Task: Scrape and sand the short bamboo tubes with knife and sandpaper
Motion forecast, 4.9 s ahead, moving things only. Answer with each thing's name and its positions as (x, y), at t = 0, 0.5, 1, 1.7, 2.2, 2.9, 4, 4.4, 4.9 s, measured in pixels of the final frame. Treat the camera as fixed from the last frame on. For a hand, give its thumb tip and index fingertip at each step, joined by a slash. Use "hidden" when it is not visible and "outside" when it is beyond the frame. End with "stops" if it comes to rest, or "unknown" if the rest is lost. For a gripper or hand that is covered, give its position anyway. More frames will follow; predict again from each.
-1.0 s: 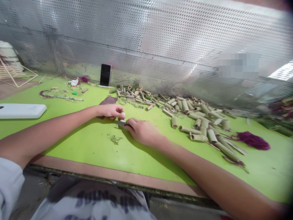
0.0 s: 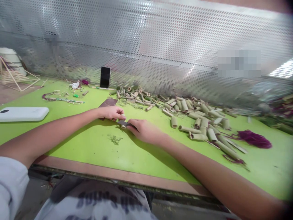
short bamboo tube: (123, 121) (122, 121) (122, 119) (121, 120) (122, 119) (121, 120) (124, 115) (134, 117) (146, 110)
red and black utility knife: (128, 125) (129, 130) (124, 123) (126, 126) (124, 126) (125, 125) (140, 115) (155, 120) (155, 120)
left hand: (128, 121)/(121, 119) (126, 119)/(120, 117) (127, 119)/(123, 117) (126, 118)/(122, 116) (126, 119)/(122, 116) (125, 119)/(121, 116) (126, 110)/(124, 111) (138, 114)/(132, 111) (128, 170)/(139, 147)
right hand: (128, 126)/(129, 129) (129, 130)/(131, 133) (126, 125)/(128, 126) (127, 127)/(129, 128) (124, 127)/(127, 128) (124, 127)/(127, 128) (138, 115)/(140, 118) (129, 119)/(128, 119) (145, 112)/(146, 113)

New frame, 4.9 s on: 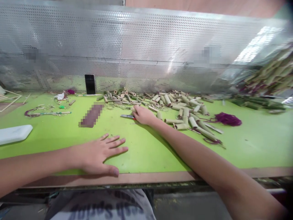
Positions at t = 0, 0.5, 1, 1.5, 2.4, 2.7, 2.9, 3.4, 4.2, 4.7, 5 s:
short bamboo tube: (133, 110) (129, 112) (125, 117) (125, 117) (115, 131) (110, 135) (111, 133) (112, 143) (115, 130) (118, 126) (113, 134)
brown sandpaper sheet: (92, 116) (92, 116) (92, 112) (98, 121) (113, 142) (112, 144) (111, 147) (108, 150) (105, 147) stops
left hand: (120, 171)/(130, 147) (109, 112)/(106, 106) (93, 125)/(95, 120) unknown
right hand: (133, 112)/(134, 113) (131, 114)/(130, 115) (126, 119)/(125, 119) (126, 120)/(125, 120) (115, 134)/(111, 130) (113, 136)/(109, 133) (116, 135)/(109, 132) (110, 147)/(110, 138) (116, 138)/(113, 132) (117, 131)/(116, 128) (115, 139)/(111, 134)

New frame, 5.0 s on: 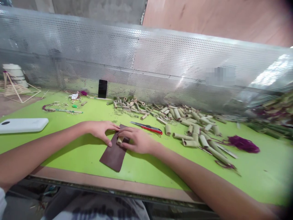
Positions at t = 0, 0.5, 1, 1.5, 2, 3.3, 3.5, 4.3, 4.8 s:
short bamboo tube: (120, 140) (121, 139) (121, 139) (122, 139) (120, 141) (118, 148) (121, 142) (118, 148) (118, 147)
right hand: (121, 145)/(118, 139) (121, 143)/(117, 138) (121, 143)/(117, 137) (122, 142)/(118, 137) (121, 144)/(116, 138) (120, 151)/(116, 147) (122, 145)/(119, 142) (120, 151)/(118, 146) (120, 150)/(119, 146)

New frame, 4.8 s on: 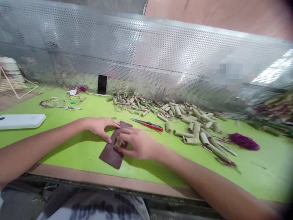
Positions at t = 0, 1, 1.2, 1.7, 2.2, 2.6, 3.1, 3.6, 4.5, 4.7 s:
short bamboo tube: (118, 144) (118, 142) (121, 137) (122, 134) (122, 136) (115, 148) (118, 147) (117, 143) (118, 142) (127, 130)
right hand: (120, 147)/(119, 143) (121, 143)/(115, 139) (121, 141)/(117, 136) (123, 138)/(119, 134) (123, 140)/(119, 136) (117, 150)/(112, 145) (120, 148)/(114, 144) (120, 146)/(114, 138) (121, 144)/(117, 141) (125, 133)/(123, 131)

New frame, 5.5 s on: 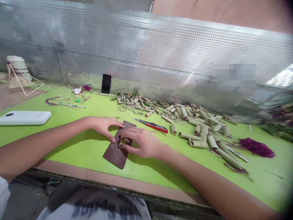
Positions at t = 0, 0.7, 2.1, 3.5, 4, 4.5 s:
short bamboo tube: (122, 143) (130, 131) (126, 135) (125, 137) (128, 134) (129, 135)
right hand: (124, 144)/(119, 139) (128, 135)/(124, 131) (125, 139)/(125, 138) (124, 140)/(123, 137) (126, 138)/(127, 137) (126, 140)/(125, 139)

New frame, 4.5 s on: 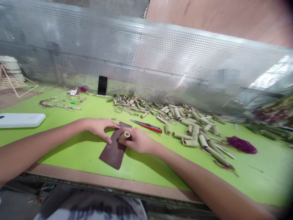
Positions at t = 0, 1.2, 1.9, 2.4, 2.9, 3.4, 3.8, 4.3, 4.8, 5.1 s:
short bamboo tube: (125, 136) (123, 139) (127, 131) (126, 132) (126, 130) (126, 132) (126, 136) (127, 134) (129, 134) (128, 128)
right hand: (122, 141)/(121, 139) (120, 145)/(122, 144) (123, 138)/(125, 137) (123, 138)/(126, 139) (124, 138)/(127, 139) (122, 138)/(125, 139) (123, 142)/(122, 139) (123, 140)/(126, 140) (127, 141)/(126, 140) (125, 133)/(125, 132)

